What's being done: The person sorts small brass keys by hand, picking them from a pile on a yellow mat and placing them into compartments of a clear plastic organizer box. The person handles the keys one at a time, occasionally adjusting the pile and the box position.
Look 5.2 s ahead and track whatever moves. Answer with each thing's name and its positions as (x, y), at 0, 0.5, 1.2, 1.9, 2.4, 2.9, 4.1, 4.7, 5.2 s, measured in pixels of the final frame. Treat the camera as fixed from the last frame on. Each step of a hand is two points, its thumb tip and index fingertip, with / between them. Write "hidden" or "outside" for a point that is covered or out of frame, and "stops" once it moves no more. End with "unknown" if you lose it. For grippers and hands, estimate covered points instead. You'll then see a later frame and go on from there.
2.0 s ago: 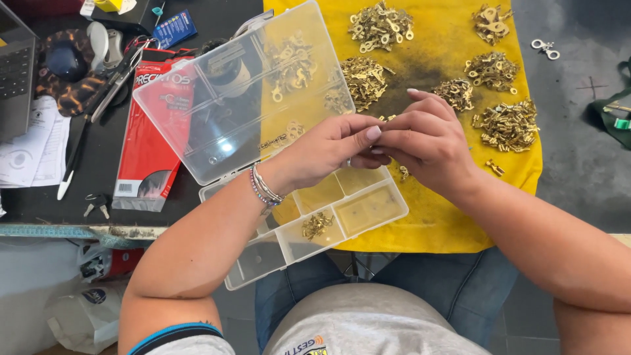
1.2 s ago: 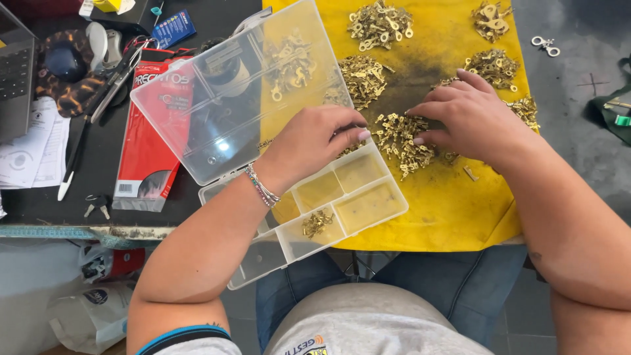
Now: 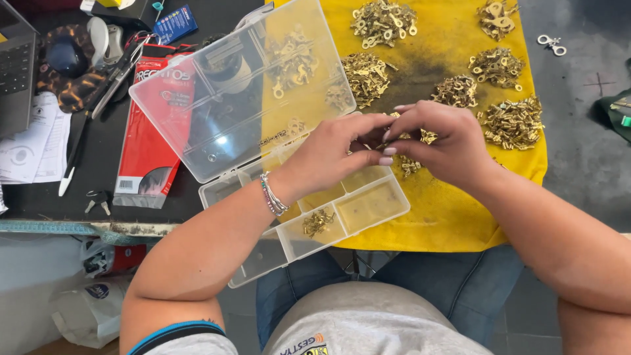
clear plastic organizer box: (274, 156) (274, 156) (274, 156) (274, 156) (290, 130) (281, 135) stops
bunch of small brass keys: (410, 154) (410, 154) (395, 140) (411, 133) (410, 136) (404, 141) (417, 143) (424, 131) (424, 131)
left hand: (393, 160)/(399, 117) (370, 129)/(379, 116) (358, 157)/(355, 159) (386, 140)/(383, 143) (350, 128)/(344, 115) (385, 91)/(393, 82) (405, 73)/(414, 50) (420, 112)/(428, 66) (410, 119)/(417, 99)
right hand: (385, 148)/(391, 136) (378, 140)/(373, 130) (381, 161)/(373, 141) (397, 141)/(392, 125) (421, 113)/(421, 98) (387, 137)/(387, 108) (399, 135)/(401, 124) (415, 102)/(417, 95) (415, 106)/(411, 104)

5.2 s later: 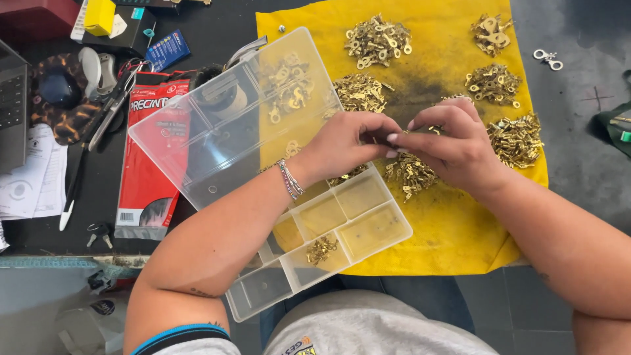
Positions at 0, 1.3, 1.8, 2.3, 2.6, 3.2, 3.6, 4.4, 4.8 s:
left hand: (398, 155)/(405, 136) (396, 157)/(394, 133) (399, 148)/(389, 140) (347, 170)/(346, 155) (368, 144)/(372, 150) (401, 139)/(419, 136) (391, 129)/(407, 140) (367, 148)/(351, 154) (374, 139)/(361, 141)
right hand: (403, 142)/(399, 140) (411, 140)/(414, 135) (399, 138)/(410, 134) (404, 163)/(399, 145) (403, 157)/(403, 148) (406, 143)/(410, 134) (410, 144)/(402, 122) (430, 130)/(423, 116) (444, 147)/(423, 132)

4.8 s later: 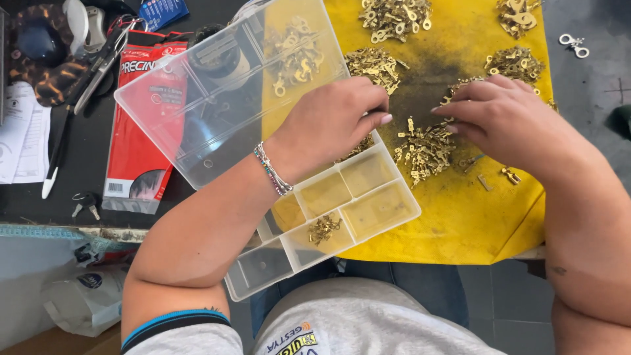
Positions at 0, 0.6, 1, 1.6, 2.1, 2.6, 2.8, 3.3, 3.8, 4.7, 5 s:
left hand: (388, 118)/(374, 119) (387, 114)/(377, 115) (390, 115)/(380, 115) (399, 122)/(390, 123) (419, 150)/(406, 146) (370, 142)/(358, 133) (386, 128)/(371, 122) (391, 126)/(379, 123) (400, 132)/(391, 126) (420, 116)/(431, 151) (411, 123)/(404, 137)
right hand: (457, 132)/(436, 115) (449, 129)/(447, 110) (446, 145)/(442, 126) (449, 148)/(448, 144) (413, 150)/(429, 135) (423, 162)/(418, 131) (420, 160)/(419, 133) (424, 143)/(423, 131) (426, 145)/(423, 139) (416, 161)/(413, 145) (428, 140)/(433, 108)

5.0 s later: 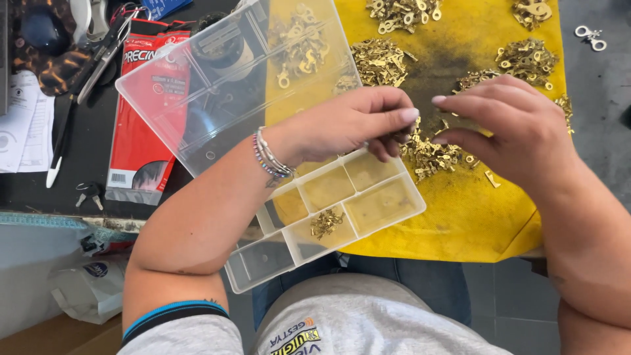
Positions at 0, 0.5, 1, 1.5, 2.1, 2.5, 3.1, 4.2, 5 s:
left hand: (416, 117)/(408, 131) (378, 121)/(360, 123) (383, 135)/(338, 136) (401, 131)/(377, 124) (423, 103)/(436, 86) (412, 80)/(457, 133) (414, 81)/(442, 135) (406, 95)/(358, 124) (401, 117)/(375, 113)
right hand: (433, 135)/(439, 102) (427, 166)/(415, 119) (445, 182)/(433, 124) (445, 157)/(432, 140) (433, 139)/(440, 118) (408, 146)/(415, 132) (428, 127)/(436, 129) (445, 120)/(453, 113) (546, 100)/(555, 89)

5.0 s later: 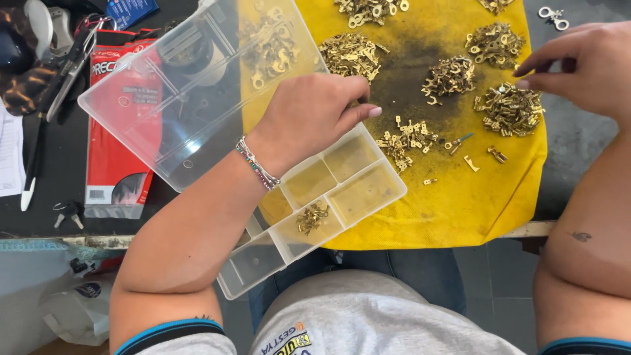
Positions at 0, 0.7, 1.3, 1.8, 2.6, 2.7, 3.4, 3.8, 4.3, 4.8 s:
left hand: (377, 110)/(352, 108) (379, 108)/(364, 109) (382, 112)/(367, 114) (389, 115)/(390, 103) (395, 95)/(409, 119) (394, 94)/(413, 114) (367, 128)/(341, 128) (355, 135)/(344, 133) (356, 136)/(343, 133) (381, 113)/(368, 115)
right hand: (518, 82)/(526, 72) (425, 143)/(418, 129) (427, 147)/(419, 129) (424, 133)/(420, 128) (405, 132)/(403, 116) (412, 129)/(411, 109) (409, 162)/(393, 130) (396, 175)/(383, 155) (415, 169)/(395, 149) (431, 153)/(418, 123)

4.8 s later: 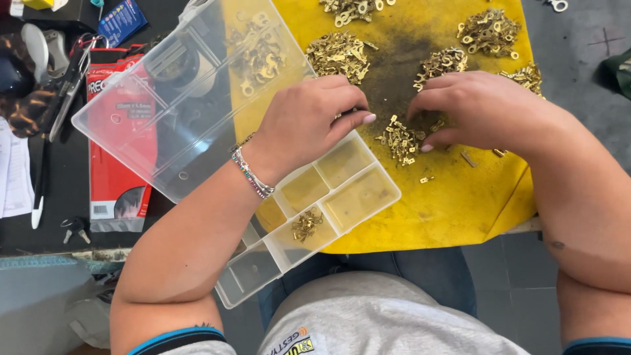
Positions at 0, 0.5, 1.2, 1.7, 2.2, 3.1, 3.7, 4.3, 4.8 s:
left hand: (371, 114)/(359, 116) (369, 112)/(355, 113) (369, 115)/(359, 117) (369, 114)/(359, 115) (375, 114)/(370, 111) (342, 132)/(327, 120) (372, 115)/(362, 106) (393, 150)/(410, 125) (327, 126)/(329, 113)
right hand: (429, 149)/(414, 119) (423, 138)/(417, 138) (460, 153)/(454, 146) (448, 126)/(443, 118) (446, 116)/(441, 109) (409, 153)/(395, 119) (402, 128)/(403, 124) (398, 128)/(384, 126) (416, 144)/(407, 111)

